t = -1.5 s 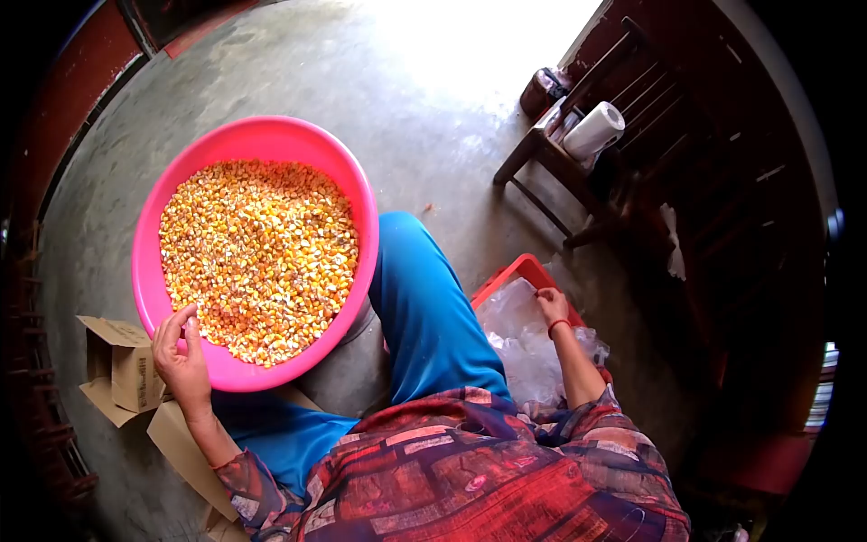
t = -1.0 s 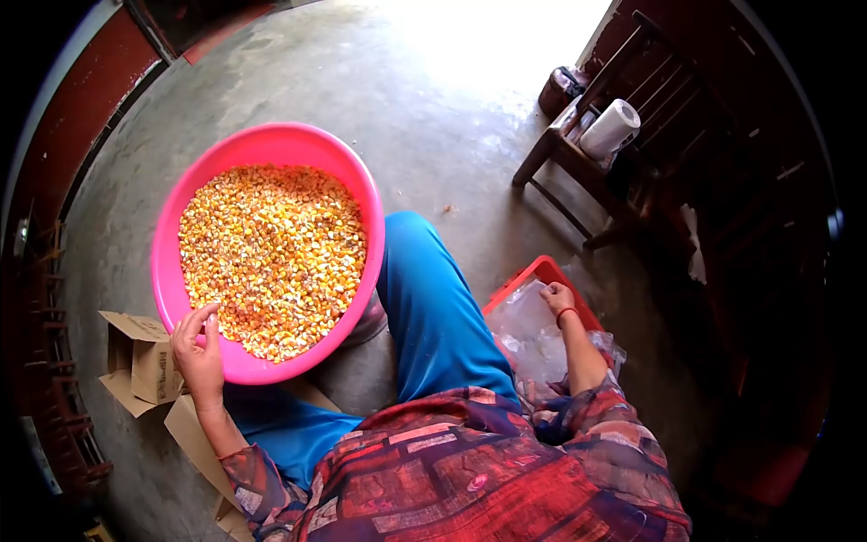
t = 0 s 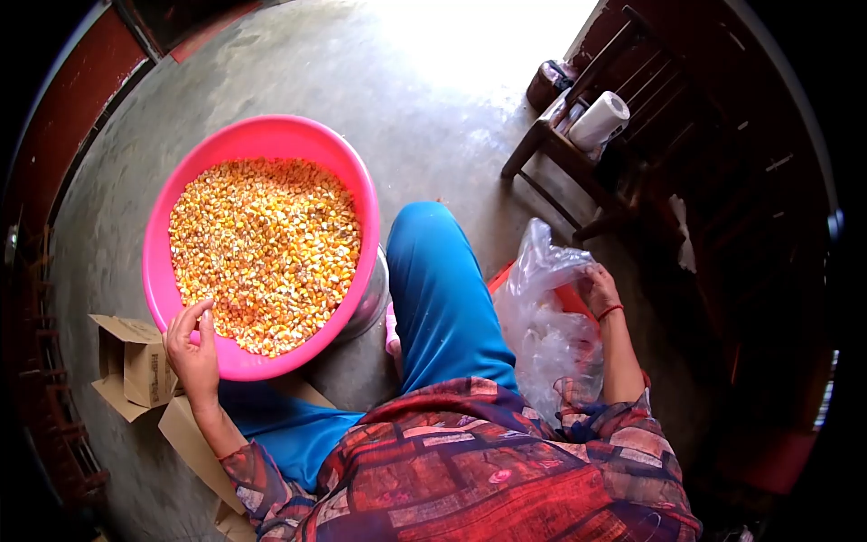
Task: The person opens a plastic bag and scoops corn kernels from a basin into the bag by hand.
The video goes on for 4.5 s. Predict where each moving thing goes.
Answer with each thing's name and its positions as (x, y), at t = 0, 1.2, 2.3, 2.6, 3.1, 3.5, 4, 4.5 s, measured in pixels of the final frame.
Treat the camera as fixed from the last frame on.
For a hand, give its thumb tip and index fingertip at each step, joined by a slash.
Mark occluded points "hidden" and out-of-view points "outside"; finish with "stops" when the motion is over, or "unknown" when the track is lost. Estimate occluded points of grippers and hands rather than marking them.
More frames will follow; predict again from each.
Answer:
clear plastic bag: (539, 282) (267, 247) (216, 302) (232, 306) (227, 280) (249, 311) (239, 339) (255, 339)
left hand: (206, 314)/(206, 305) (173, 255)/(130, 239) (209, 317)/(224, 280) (179, 349)/(166, 327) (255, 340)/(236, 300) (205, 348)/(216, 327) (244, 401)/(165, 351) (198, 330)/(198, 297)

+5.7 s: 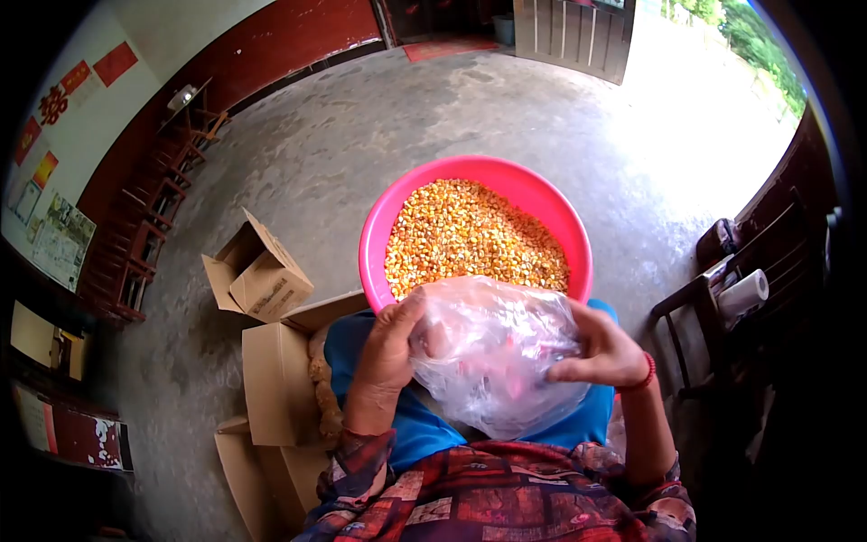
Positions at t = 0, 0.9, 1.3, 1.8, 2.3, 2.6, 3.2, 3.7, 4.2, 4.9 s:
clear plastic bag: (494, 355) (519, 291) (488, 295) (450, 295) (462, 263) (459, 267) (454, 302) (472, 284) (486, 286) (481, 286)
left hand: (417, 292)/(443, 314) (453, 303)/(460, 283) (428, 275)/(433, 256) (398, 236)/(413, 258) (374, 213)/(397, 223) (421, 215)/(414, 206) (431, 250)/(435, 203) (451, 231)/(456, 217) (460, 249)/(450, 224) (453, 246)/(446, 221)
right hand: (549, 372)/(537, 309) (490, 388)/(473, 369) (503, 342)/(479, 292) (505, 292)/(488, 265) (473, 323)/(453, 305) (475, 337)/(467, 330) (458, 288)/(452, 252) (473, 229)/(472, 211) (468, 197)/(463, 193) (476, 184)/(474, 195)

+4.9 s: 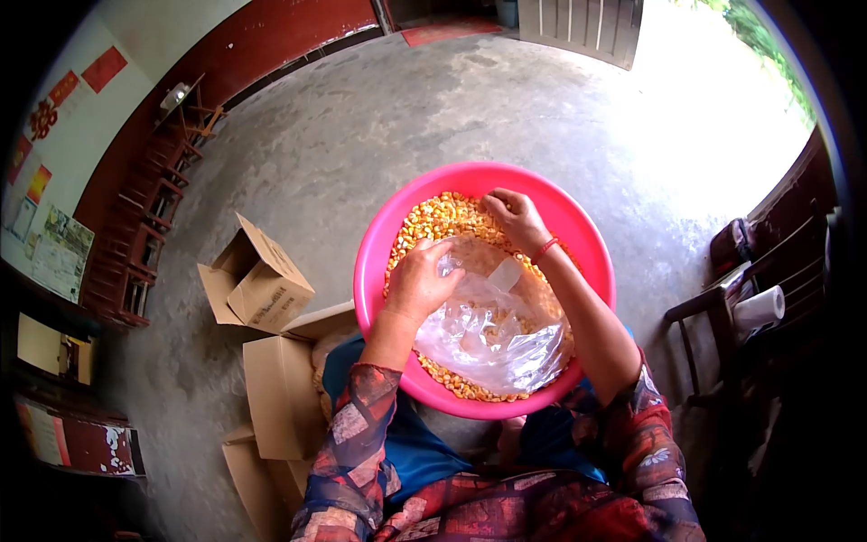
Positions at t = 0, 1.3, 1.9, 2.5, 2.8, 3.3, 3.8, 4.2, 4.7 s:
handful of corn kernels: (493, 214) (470, 245) (492, 222) (508, 218) (515, 220) (478, 239) (473, 288) (488, 217) (489, 223)
left hand: (459, 272)/(451, 242) (420, 241)/(435, 229) (453, 260)/(459, 248) (447, 261)/(453, 249) stops
right hand: (485, 199)/(483, 210) (469, 247)/(465, 242) (494, 226)/(485, 211) (500, 208)/(499, 213) (508, 192)/(506, 208) (464, 218)/(467, 240) (461, 245)/(451, 248) (490, 218)/(480, 205) (480, 228)/(476, 209)

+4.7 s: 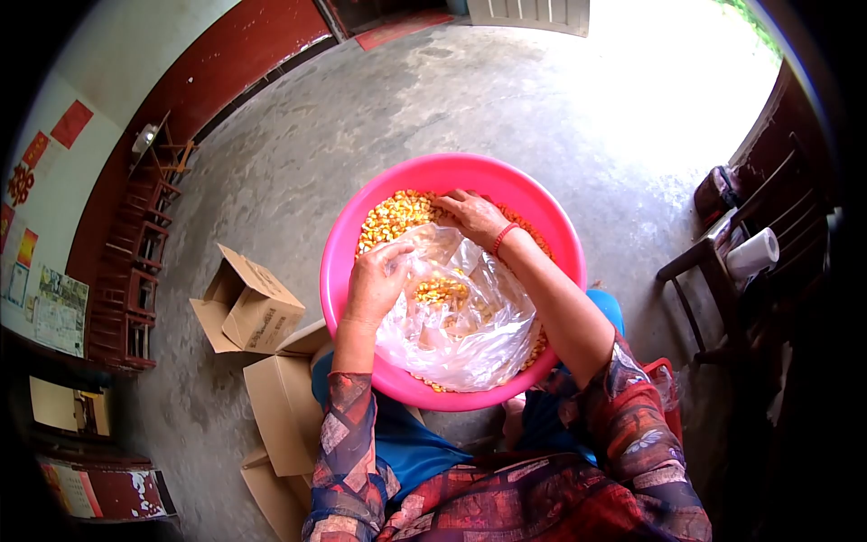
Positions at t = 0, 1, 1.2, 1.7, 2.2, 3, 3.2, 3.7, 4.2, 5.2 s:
clear plastic bag: (454, 309) (454, 309) (454, 309) (449, 328) (453, 323) (456, 311) stops
handful of corn kernels: (447, 214) (465, 204) (472, 197) (411, 257) (422, 282) (452, 210) (451, 213) (452, 220) (463, 210) (469, 191)
right hand: (439, 220)/(432, 202) (456, 189)/(459, 195) (462, 173)/(455, 186) (396, 259)/(397, 275) (409, 305)/(412, 310) (442, 209)/(445, 198) (444, 220)/(442, 206) (444, 221)/(445, 207) (455, 189)/(457, 202) (466, 159)/(462, 180)

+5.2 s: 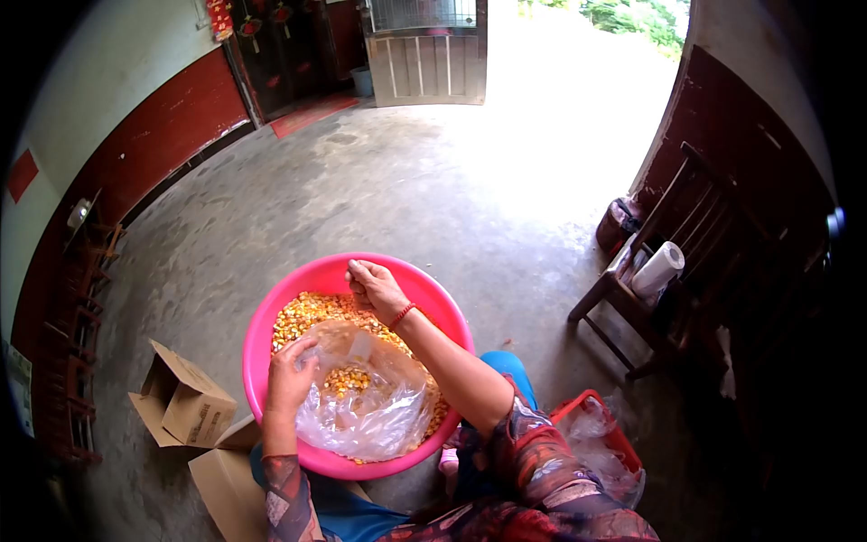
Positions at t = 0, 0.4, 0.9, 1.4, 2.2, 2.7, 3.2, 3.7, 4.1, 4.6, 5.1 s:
handful of corn kernels: (359, 287) (316, 353) (330, 374) (346, 378) (356, 313) (356, 309) (362, 294) (318, 325) (316, 347) (352, 310) (352, 311)
left hand: (315, 360)/(315, 343) (311, 359)/(310, 345) (312, 362)/(311, 337) (312, 358)/(312, 340) (312, 360)/(311, 340) (313, 360)/(313, 341) (315, 360)/(312, 340) (319, 357)/(299, 312) (299, 348)/(292, 313) (295, 365)/(312, 335) (298, 365)/(315, 338)
right hand: (352, 259)/(351, 279) (295, 355)/(306, 366) (314, 388)/(318, 393) (342, 286)/(343, 287) (343, 311)/(347, 305) (344, 305)/(345, 303) (350, 275)/(349, 287) (304, 313)/(304, 330) (299, 353)/(295, 352) (348, 313)/(346, 299) (346, 308)/(351, 305)

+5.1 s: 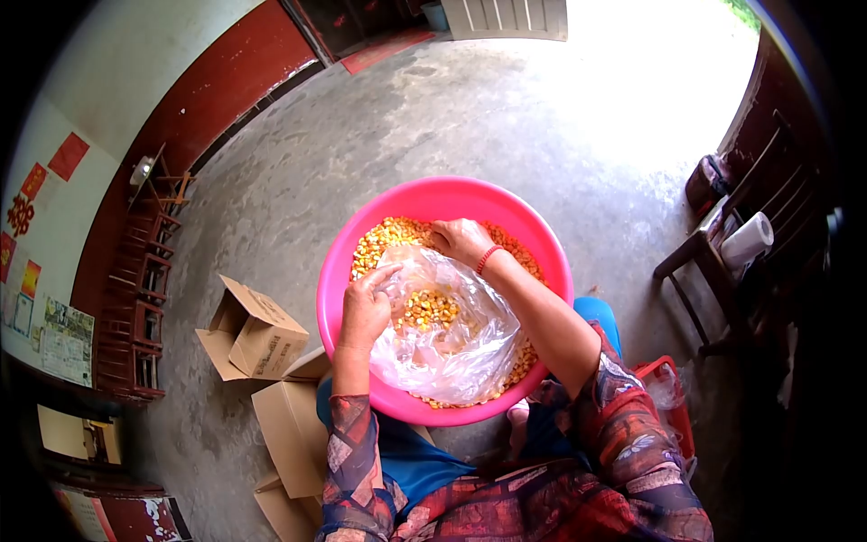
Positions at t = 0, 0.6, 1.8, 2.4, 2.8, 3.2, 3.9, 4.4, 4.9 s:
clear plastic bag: (443, 327) (443, 324) (441, 345) hidden hidden hidden (435, 348) (438, 345) (444, 329)
handful of corn kernels: (442, 240) (463, 220) (404, 294) (441, 242) (440, 238) (453, 233) (389, 294) (404, 297) (426, 308)
right hand: (434, 237)/(439, 234) (457, 195)/(452, 203) (385, 302)/(387, 309) (433, 241)/(435, 229) (431, 234)/(435, 234) (439, 210)/(438, 220) (375, 303)/(379, 311) (391, 308)/(388, 314) (447, 223)/(444, 220)

